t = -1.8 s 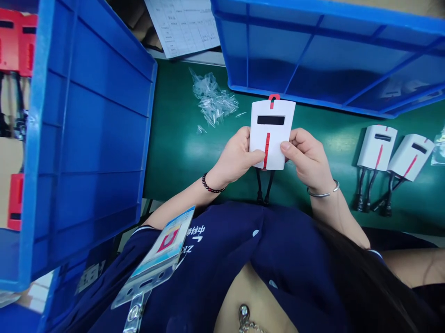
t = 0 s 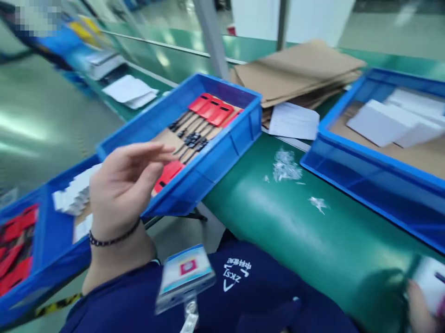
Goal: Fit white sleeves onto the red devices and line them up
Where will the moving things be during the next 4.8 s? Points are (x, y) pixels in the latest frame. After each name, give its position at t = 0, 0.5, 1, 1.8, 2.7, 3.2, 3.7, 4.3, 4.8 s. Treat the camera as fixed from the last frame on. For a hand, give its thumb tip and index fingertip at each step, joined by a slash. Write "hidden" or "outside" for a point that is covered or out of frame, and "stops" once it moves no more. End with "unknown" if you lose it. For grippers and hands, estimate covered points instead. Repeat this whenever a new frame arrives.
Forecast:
red device with black cables: hidden (153, 163) (298, 214) (314, 205) (318, 214) (320, 218) (320, 218) (318, 216) (317, 214)
left hand: (167, 163)/(161, 141) (159, 169)/(150, 167) (289, 210)/(296, 217) unknown

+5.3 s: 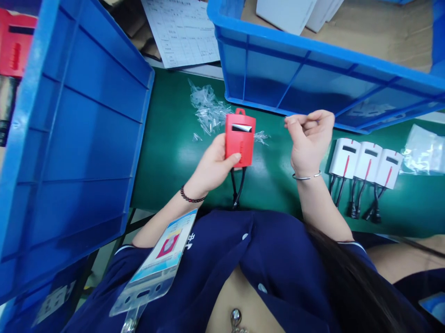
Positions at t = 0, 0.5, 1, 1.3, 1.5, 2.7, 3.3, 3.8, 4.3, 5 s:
red device with black cables: (240, 140) (219, 108) (363, 139) (369, 138) (377, 139) (386, 143) (370, 148) (345, 161) (326, 154) (232, 135)
white slotted front sleeve half: hidden hidden outside (288, 2) outside (298, 140) (281, 139) (257, 144) (267, 173) (256, 180)
white plain back sleeve half: (284, 14) (284, 14) (284, 14) outside outside (329, 145) (301, 144) (263, 159) (224, 189) (235, 163)
left hand: (244, 155)/(239, 138) (233, 135)/(227, 116) outside (274, 5)/outside outside unknown
right hand: (287, 122)/(300, 119) (277, 143)/(272, 141) (309, 148)/(285, 153) (315, 143)/(293, 148) (322, 141)/(299, 145) (329, 141)/(311, 143) (310, 151)/(292, 151) (289, 172)/(280, 161) (289, 180)/(282, 177) (253, 173)/(257, 157)

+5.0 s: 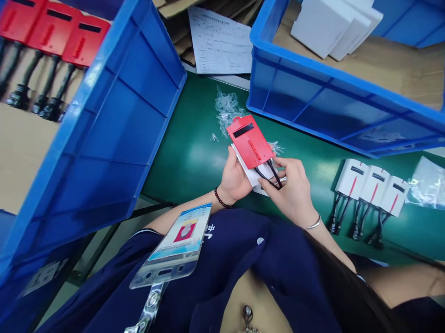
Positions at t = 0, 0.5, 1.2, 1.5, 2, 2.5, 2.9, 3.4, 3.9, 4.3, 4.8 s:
red device with black cables: (250, 142) (240, 146) (262, 148) (272, 155) (280, 156) (284, 155) (284, 157) (285, 159) (291, 163) (286, 162) (272, 147)
white slotted front sleeve half: (268, 185) (268, 185) (315, 157) (288, 151) (282, 154) (285, 156) (285, 157) (286, 159) (292, 163) (287, 162) (273, 147)
white plain back sleeve half: (250, 166) (238, 149) (257, 148) (266, 152) hidden hidden hidden hidden hidden hidden hidden
left hand: (231, 146)/(265, 140) (210, 131)/(246, 124) (243, 130)/(269, 139) (259, 133)/(285, 137) (280, 157)/(287, 141) (285, 162)/(284, 149) (285, 164)/(286, 150) (284, 170)/(283, 153) (288, 183)/(290, 161) (284, 169)/(282, 163) (275, 156)/(267, 146)
right hand: (264, 179)/(271, 164) (265, 183)/(264, 171) (299, 151)/(331, 113) (299, 140)/(313, 113) (293, 143)/(300, 125) (307, 137)/(293, 143) (305, 138)/(295, 149) (307, 143)/(298, 144) (314, 147)/(299, 150) (312, 142)/(304, 155) (283, 163)/(285, 169)

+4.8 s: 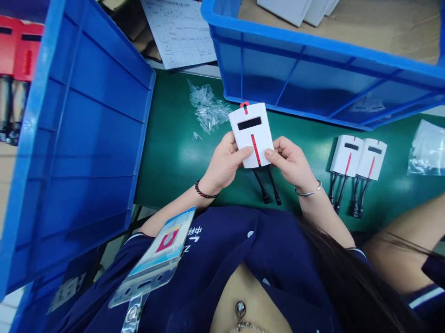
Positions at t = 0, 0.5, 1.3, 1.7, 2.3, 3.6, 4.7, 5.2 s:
red device with black cables: (252, 135) (252, 138) (250, 142) (250, 141) (252, 153) (276, 140) hidden hidden
white slotted front sleeve half: (252, 135) (252, 138) (250, 142) (250, 141) (252, 153) (276, 140) hidden hidden
left hand: (255, 145)/(248, 135) (258, 148)/(249, 133) (262, 163)/(256, 141) (255, 160)/(252, 139) (254, 167)/(253, 147) (263, 163)/(255, 172) unknown
right hand: (264, 151)/(271, 157) (265, 150)/(271, 157) (261, 156)/(268, 161) (260, 158)/(268, 159) (252, 154)/(268, 157) (285, 131)/(276, 133) unknown

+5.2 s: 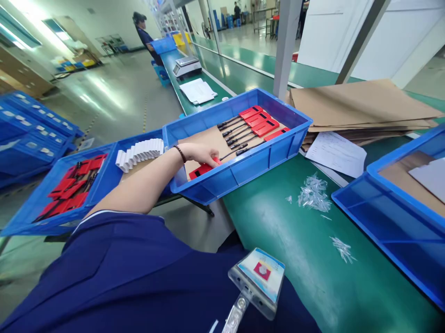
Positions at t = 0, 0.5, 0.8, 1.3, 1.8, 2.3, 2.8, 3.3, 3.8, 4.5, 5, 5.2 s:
red device with black cables: (205, 167) (302, 192) (362, 235) (330, 211) (325, 219) (339, 258) (339, 258) (338, 258) (335, 254) (332, 248) (324, 211) (418, 263)
left hand: (220, 168)/(214, 163) (302, 218)/(301, 225) (347, 240)/(342, 210) (326, 217)/(348, 221) (339, 233)/(338, 224) (358, 281)/(356, 258) (345, 280)/(347, 257) (347, 280)/(347, 254) (347, 277)/(349, 253) (342, 264)/(339, 241) (342, 221)/(337, 212) outside

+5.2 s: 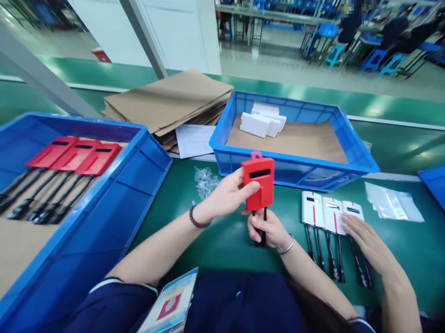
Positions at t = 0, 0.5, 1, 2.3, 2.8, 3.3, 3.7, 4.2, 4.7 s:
red device with black cables: (259, 183) (316, 188) (359, 211) (286, 200) (287, 209) (227, 206) (213, 214) (193, 196) (236, 208)
white slotted front sleeve half: hidden (255, 127) (265, 197) (245, 213) (252, 231) (252, 231) (252, 231) (249, 230) (262, 207)
white plain back sleeve half: (254, 125) (255, 129) (265, 203) (244, 222) (212, 246) (218, 233) (219, 227) (198, 193) (234, 207)
left hand: (256, 172)/(259, 167) (252, 126)/(255, 119) (241, 202)/(254, 196) (228, 215)/(230, 217) (206, 212)/(226, 220) (201, 230)/(232, 219) (214, 226)/(234, 207) (197, 198)/(205, 192) (232, 203)/(242, 203)
right hand: (254, 216)/(245, 217) (283, 208)/(274, 201) (284, 207)/(283, 205) (258, 226)/(259, 220) (277, 241)/(281, 239) (241, 240)/(245, 222) (238, 235)/(235, 224) (243, 243)/(247, 213) (262, 201)/(268, 181)

